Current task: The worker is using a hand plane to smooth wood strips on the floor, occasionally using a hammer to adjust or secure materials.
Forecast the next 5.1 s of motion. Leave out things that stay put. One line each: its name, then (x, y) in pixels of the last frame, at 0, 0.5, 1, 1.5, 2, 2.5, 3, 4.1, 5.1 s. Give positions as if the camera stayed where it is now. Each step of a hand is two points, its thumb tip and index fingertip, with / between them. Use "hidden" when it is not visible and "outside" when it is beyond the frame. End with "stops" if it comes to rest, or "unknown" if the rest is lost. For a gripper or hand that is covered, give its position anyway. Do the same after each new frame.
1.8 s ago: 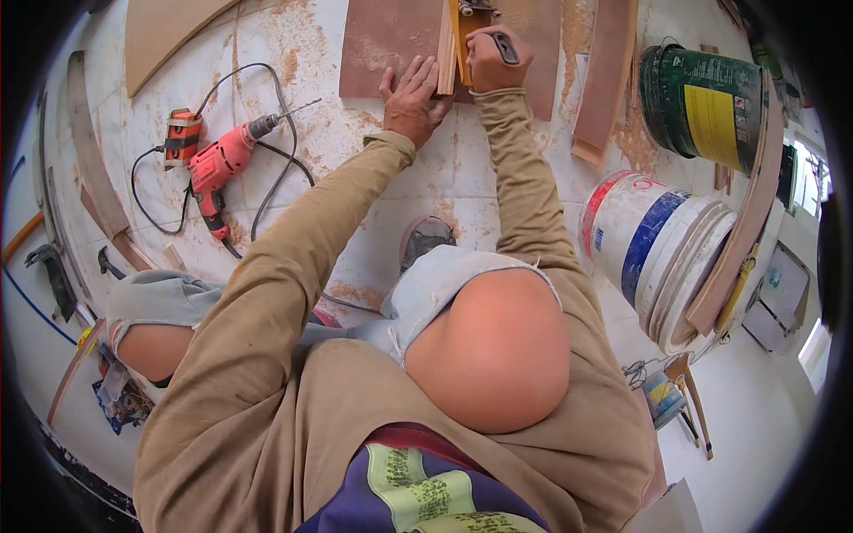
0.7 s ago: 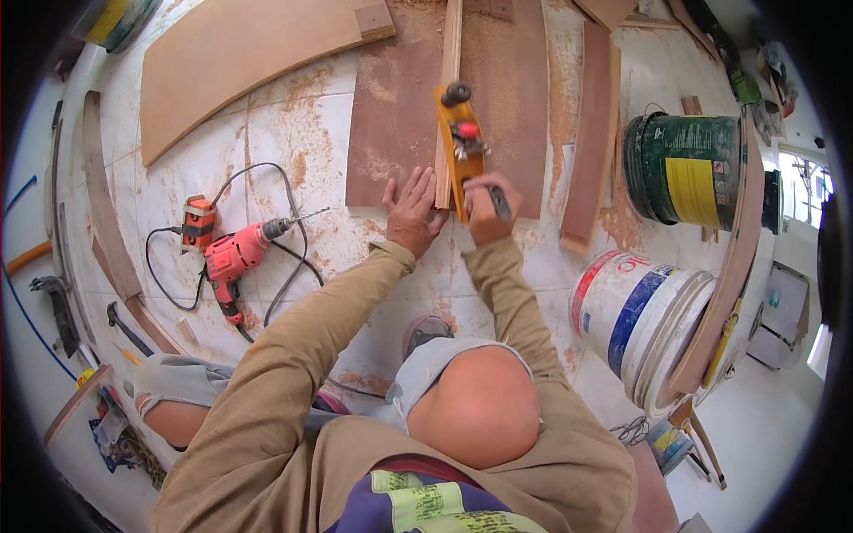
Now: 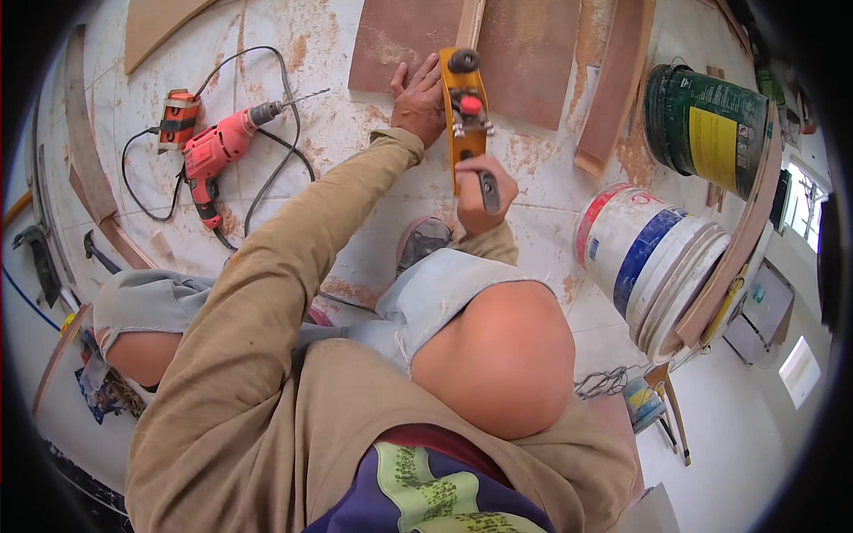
yellow hand plane: (467, 120) (465, 130) (459, 136) (460, 139) (467, 89) outside outside (472, 37) (565, 101)
long plywood strip: (472, 16) (472, 20) (468, 13) (470, 13) outside (488, 3) outside outside outside
left hand: (458, 104)/(458, 67) (453, 99)/(456, 67) (451, 102)/(451, 69) (452, 104)/(452, 71) (451, 104)/(450, 68) (463, 99)/(461, 64) (465, 107)/(464, 72) (445, 105)/(444, 68) (483, 83)/(463, 44)
right hand: (471, 163)/(465, 160) (463, 174)/(456, 173) (458, 181)/(452, 178) (462, 182)/(456, 178) (468, 132)/(461, 131) (501, 9)/(493, 11) outside (481, 75)/(474, 76) (556, 113)/(551, 114)

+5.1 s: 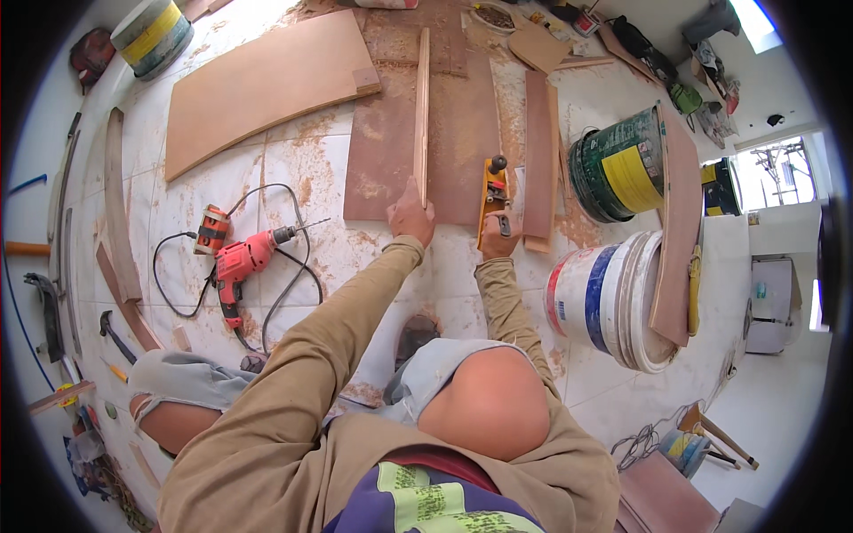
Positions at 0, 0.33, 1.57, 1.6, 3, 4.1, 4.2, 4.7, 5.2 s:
yellow hand plane: (494, 197) (483, 194) (482, 194) (484, 193) (481, 194) (484, 191) (473, 190) (431, 274) (459, 188)
long plywood strip: (422, 117) (419, 97) (442, 58) (445, 59) (407, 118) (412, 139) (414, 151) (419, 166) (419, 111)
left hand: (430, 202)/(411, 175) (432, 167)/(413, 153) (446, 56)/(461, 65) (452, 59)/(462, 67) (414, 169)/(403, 154) (429, 217)/(402, 184) (431, 216)/(405, 180) (415, 224)/(408, 197) (424, 200)/(415, 178)
right hand: (491, 209)/(487, 212) (482, 212)/(477, 214) (485, 210)/(482, 212) (485, 210)/(483, 211) (484, 210)/(480, 211) (485, 210)/(479, 210) (482, 216)/(477, 214) (433, 306)/(430, 304) (466, 220)/(462, 218)

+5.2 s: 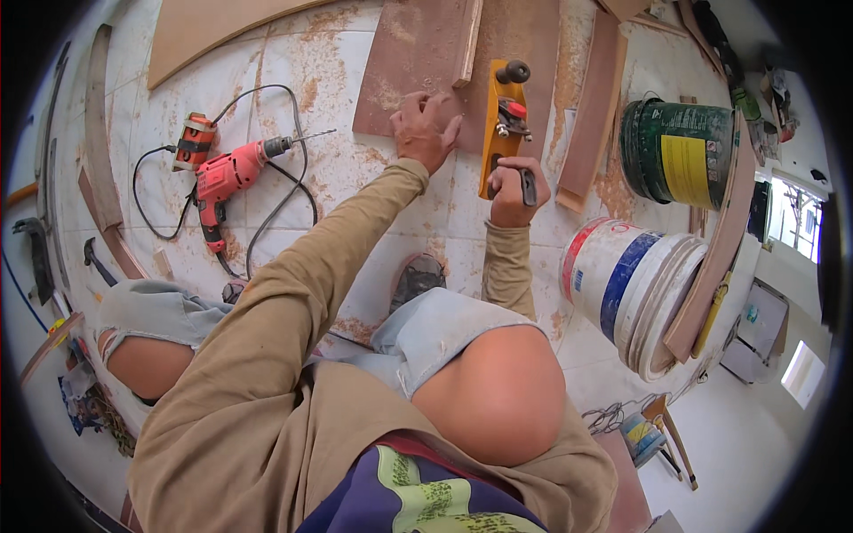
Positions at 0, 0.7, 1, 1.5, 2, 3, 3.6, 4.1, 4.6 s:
yellow hand plane: (505, 125) (473, 161) (454, 208) (455, 188) (451, 197) (451, 183) (455, 177) (480, 44) (466, 109)
long plywood strip: (471, 24) (460, 73) (454, 89) (451, 91) (447, 86) (457, 84) (452, 62) (448, 80) (445, 98)
left hand: (457, 125)/(450, 98) (454, 147)/(441, 105) (443, 150)/(438, 114) (446, 154)/(434, 112) stops
right hand: (506, 164)/(501, 161) (477, 206)/(473, 202) (452, 248)/(449, 243) (461, 226)/(457, 222) (460, 233)/(456, 231) (456, 229)/(451, 226) (462, 219)/(458, 218) (498, 47)/(493, 52) (471, 164)/(465, 163)

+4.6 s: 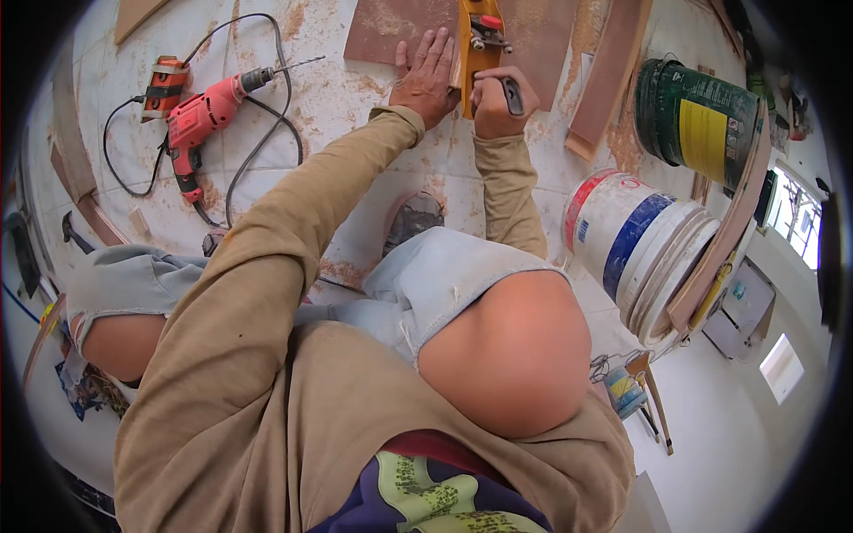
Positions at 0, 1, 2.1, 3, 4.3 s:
yellow hand plane: (480, 40) (471, 76) outside (472, 93) outside
long plywood strip: (454, 27) (467, 4) outside outside outside
left hand: (458, 82)/(450, 40) (449, 87)/(447, 42) (460, 94)/(454, 45) (442, 96)/(435, 51) (436, 94)/(427, 50)
right hand: (481, 99)/(475, 97) (478, 125)/(471, 122) outside (473, 130)/(469, 129) (475, 28)/(469, 27)

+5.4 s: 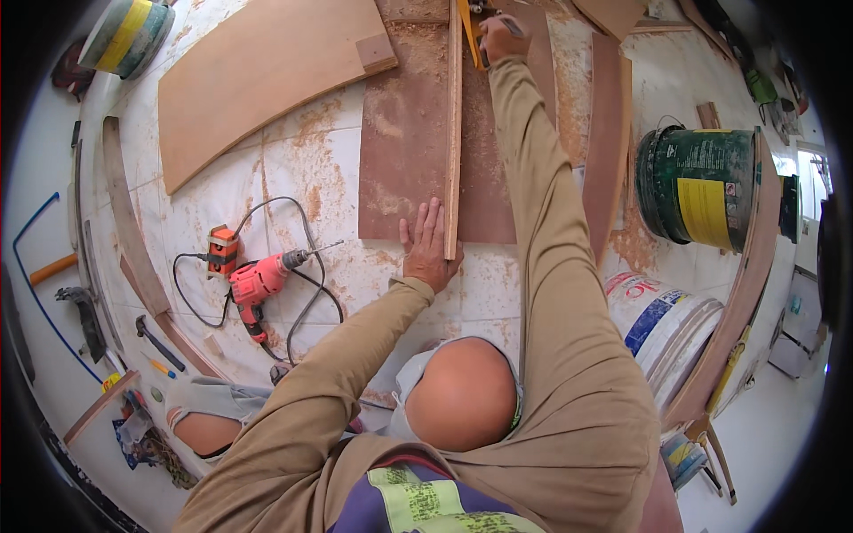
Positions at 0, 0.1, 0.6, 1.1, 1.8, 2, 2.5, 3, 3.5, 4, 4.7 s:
yellow hand plane: (473, 20) (485, 32) (459, 278) (464, 33) (483, 21) (443, 100) (459, 20) (502, 100) (456, 289) (439, 42) outside
long plywood strip: (453, 120) (463, 120) (450, 142) (458, 116) (467, 120) (426, 120) (444, 109) (447, 149) (453, 139) (440, 122) (456, 114)
right hand: (485, 26)/(477, 33) (491, 15)/(483, 21) (471, 326)/(467, 324) (481, 40)/(476, 49) (485, 14)/(479, 21) (454, 125)/(445, 130) (476, 39)/(467, 44) (507, 121)/(499, 122) (458, 317)/(454, 318) (449, 57)/(446, 66) outside

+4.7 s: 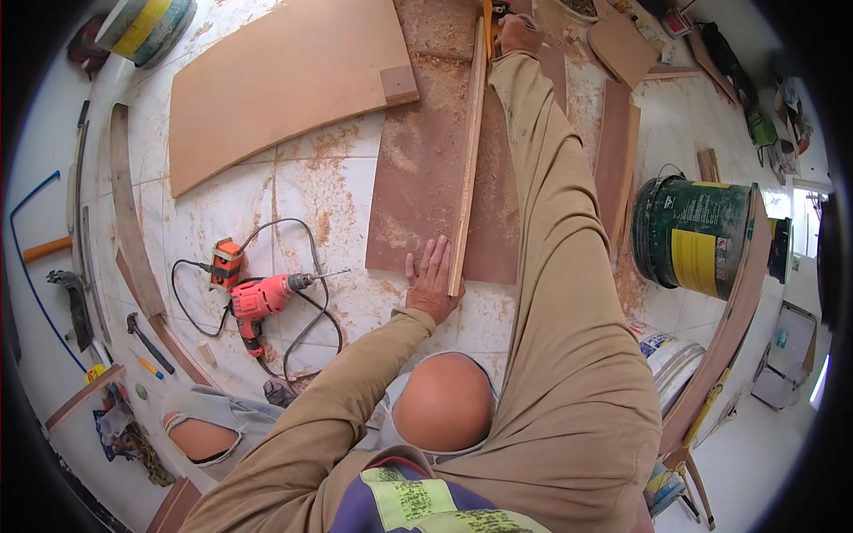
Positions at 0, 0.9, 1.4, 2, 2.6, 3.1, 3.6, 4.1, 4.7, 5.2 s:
yellow hand plane: (496, 19) (518, 39) (461, 244) (473, 133) (473, 32) (465, 269) (508, 27) (461, 262) (535, 96) (567, 227)
long plywood strip: (471, 153) (487, 153) (465, 136) (455, 148) (459, 159) (468, 143) (482, 154) (465, 143) (456, 146) (504, 199)
left hand: (461, 281)/(451, 245) (464, 280)/(454, 244) (451, 278)/(440, 240) (446, 270)/(433, 235) (450, 277)/(438, 242) (455, 271)/(445, 235) (466, 277)/(455, 242) (451, 276)/(440, 239) (451, 266)/(437, 233) (515, 279)/(491, 232)
right hand: (513, 23)/(506, 28) (517, 44)/(511, 51) (466, 285)/(463, 285) (476, 160)/(469, 162) (481, 35)/(476, 44) (463, 307)/(460, 307) (518, 31)/(511, 36) (463, 304)/(461, 302) (553, 104)/(548, 105) (573, 195)/(570, 207)

